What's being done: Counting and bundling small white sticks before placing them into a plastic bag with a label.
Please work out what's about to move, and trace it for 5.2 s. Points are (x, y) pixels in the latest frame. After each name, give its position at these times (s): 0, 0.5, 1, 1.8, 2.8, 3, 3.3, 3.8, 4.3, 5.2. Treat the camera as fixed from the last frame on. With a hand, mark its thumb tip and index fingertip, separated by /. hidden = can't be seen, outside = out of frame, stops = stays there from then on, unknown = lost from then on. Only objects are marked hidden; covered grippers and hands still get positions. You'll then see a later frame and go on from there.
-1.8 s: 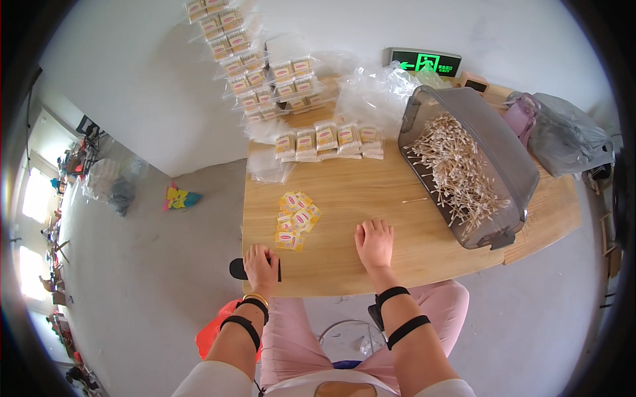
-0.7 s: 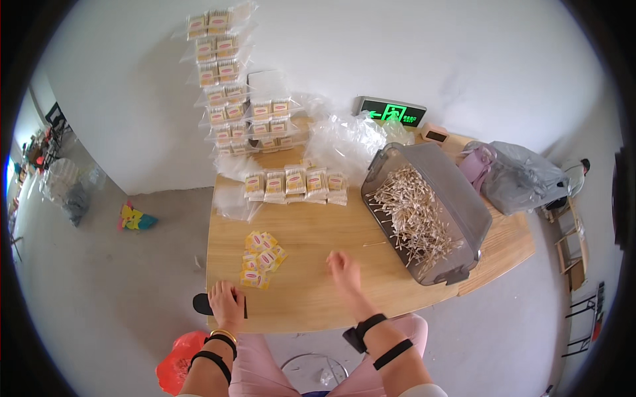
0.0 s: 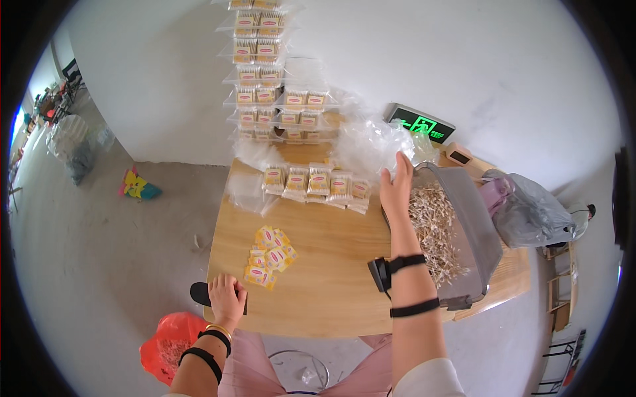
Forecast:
large clear plastic bag: hidden (403, 308) (375, 343) (313, 376) (326, 356) (357, 377) outside outside outside outside
left hand: (240, 287)/(235, 285) (274, 301)/(276, 296) (316, 359)/(333, 344) (321, 378)/(314, 371) outside outside outside (313, 387)/(307, 376) (273, 379)/(264, 347) (230, 336)/(230, 333)
right hand: (384, 171)/(397, 155) (449, 301)/(445, 279) (437, 328)/(432, 312) (350, 373)/(356, 363) (324, 365)/(316, 343) (338, 352)/(326, 326) (386, 350)/(354, 313) (406, 393)/(324, 380) outside/(307, 365) (319, 385)/(255, 362)

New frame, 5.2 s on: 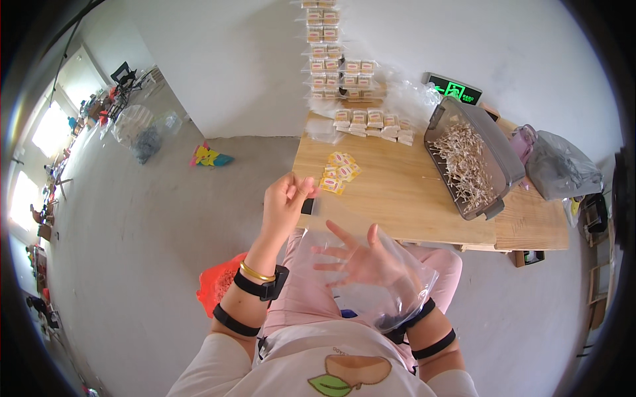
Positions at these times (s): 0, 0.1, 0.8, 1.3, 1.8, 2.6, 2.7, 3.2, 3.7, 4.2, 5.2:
large clear plastic bag: (366, 266) (363, 266) (330, 206) (341, 198) (332, 201) (325, 190) (325, 189) (322, 191) (316, 189) (320, 191) (325, 197)
bunch of cotton swab packets: (391, 121) (391, 121) (391, 121) (391, 121) (391, 121) (391, 121) (391, 121) (380, 114) (389, 136) (397, 205) (386, 210)
left hand: (314, 183)/(312, 190) (324, 206)/(319, 209) (280, 193)/(288, 203) (281, 182)/(280, 187) (381, 222)/(381, 212) (356, 229)/(358, 208) (354, 229)/(357, 208) (355, 233)/(356, 212) (349, 228)/(346, 207) (346, 228)/(342, 204) (341, 225)/(344, 205)
right hand: (380, 220)/(326, 226) (387, 216)/(332, 221) (399, 218)/(369, 225) (395, 211)/(378, 217) (361, 223)/(355, 220) (400, 129)/(409, 131) (397, 129)/(409, 130) (379, 118)/(387, 123) (393, 148)/(401, 147) (394, 221)/(404, 211) (384, 224)/(394, 216)

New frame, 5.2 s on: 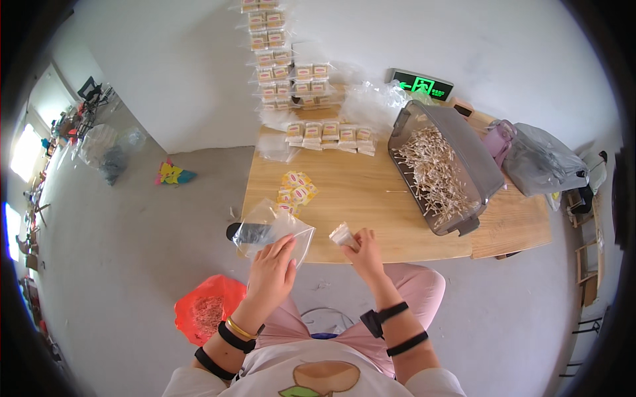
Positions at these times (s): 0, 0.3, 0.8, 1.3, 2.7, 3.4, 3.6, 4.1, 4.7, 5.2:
large clear plastic bag: (273, 234) (286, 251) (330, 258) (342, 274) (358, 314) (365, 313) (364, 312) (354, 304) stops
bunch of cotton swab packets: (344, 237) (313, 268) (296, 244) (300, 272) (313, 323) (323, 314) (321, 313) (317, 300) (312, 280) (306, 283)
left hand: (293, 262)/(294, 241) (292, 269)/(307, 243) (358, 329)/(389, 311) (293, 219)/(299, 219) (294, 248)/(344, 259) (301, 263)/(330, 266) (304, 264)/(328, 264) (298, 259)/(322, 262) (293, 245)/(320, 251) (293, 251)/(318, 260)
right hand: (345, 247)/(355, 238) (319, 277)/(322, 262) (292, 240)/(299, 225) (298, 261)/(304, 245) (314, 315)/(321, 294) (340, 294)/(341, 258) (338, 294)/(343, 264) (326, 299)/(331, 273) (318, 300)/(317, 284) (309, 307)/(310, 291)

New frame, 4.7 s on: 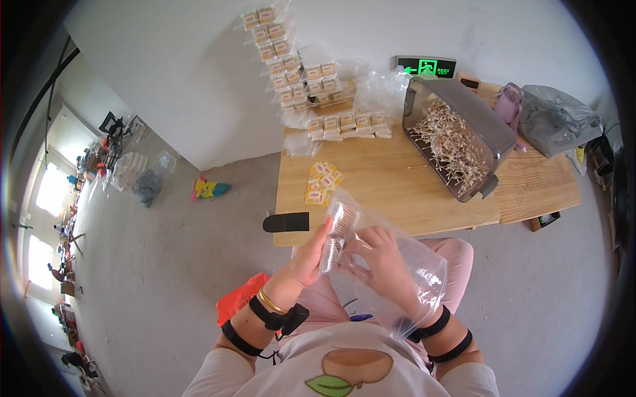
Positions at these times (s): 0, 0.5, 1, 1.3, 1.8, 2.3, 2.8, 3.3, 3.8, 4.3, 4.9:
large clear plastic bag: (384, 263) (381, 265) (371, 269) (371, 270) (372, 271) (373, 270) (374, 269) (371, 272) (370, 268) (369, 261) (342, 238)
bunch of cotton swab packets: (338, 236) (333, 242) (318, 246) (318, 249) (327, 249) (327, 249) (327, 248) (323, 247) (322, 249) (322, 247) (300, 242)
left hand: (322, 216)/(349, 222) (322, 221)/(348, 232) (315, 225)/(335, 231) (318, 230)/(334, 236) (313, 226)/(341, 239) (315, 233)/(337, 236) (324, 233)/(336, 231) (313, 222)/(331, 234) (318, 228)/(334, 235) (317, 227)/(331, 230) (294, 229)/(307, 232)
right hand: (350, 267)/(347, 250) (342, 275)/(341, 257) (357, 304)/(343, 274) (360, 294)/(349, 274) (348, 282)/(341, 272) (345, 280)/(337, 270) (336, 275)/(330, 262) (333, 273)/(332, 265) (343, 281)/(334, 267) (359, 280)/(344, 243) (406, 193)/(408, 187)

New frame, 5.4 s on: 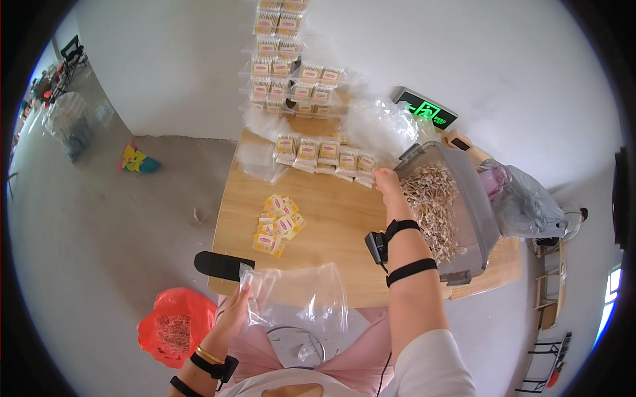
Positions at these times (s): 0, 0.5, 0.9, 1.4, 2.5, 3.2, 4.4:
large clear plastic bag: (295, 297) (293, 298) (291, 286) (289, 279) (289, 293) (292, 292) (297, 287)
bunch of cotton swab packets: (254, 294) (254, 297) (256, 285) (249, 278) (251, 293) hidden hidden
bunch of cotton swab packets: (366, 164) (362, 163) (386, 260) (360, 302) (275, 287) (271, 278) (276, 272)
left hand: (243, 286)/(251, 282) (247, 288)/(256, 286) (242, 277)/(252, 278) (242, 266)/(254, 268) (249, 267)/(268, 273) (261, 290)/(253, 251) (271, 288)/(288, 271)
right hand: (368, 168)/(369, 170) (368, 156)/(372, 160) (377, 260)/(391, 251) (354, 289)/(357, 279) (280, 287)/(272, 268) (277, 286)/(276, 270) (272, 281)/(271, 257)

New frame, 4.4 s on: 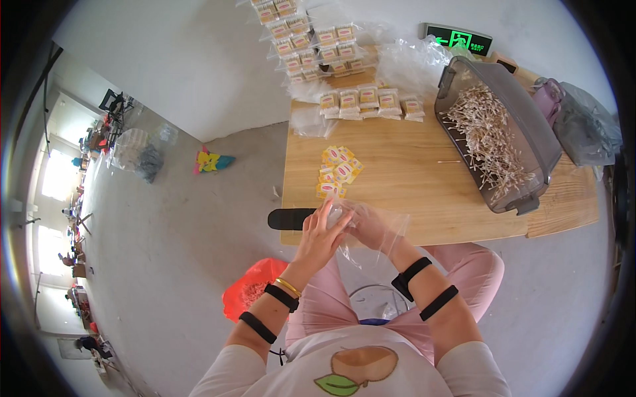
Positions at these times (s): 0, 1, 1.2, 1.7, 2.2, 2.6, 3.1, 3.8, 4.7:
bunch of cotton swab packets: (412, 107) (412, 107) (412, 107) (412, 107) (412, 107) (412, 107) (412, 107) (412, 107) (417, 136)
left hand: (339, 234)/(351, 213) (337, 242)/(354, 224) (340, 243)/(356, 224) (352, 250)/(362, 225) (350, 250)/(358, 224) (336, 219)/(318, 190) (333, 217)/(339, 190) (334, 219)/(337, 194) (333, 226)/(335, 200)
right hand: (343, 230)/(340, 206) (343, 227)/(339, 206) (345, 224)/(342, 205) (351, 242)/(349, 229) (349, 238)/(345, 221) (347, 240)/(339, 227) (361, 257)/(347, 234) (433, 166)/(436, 169) (416, 147)/(432, 134)

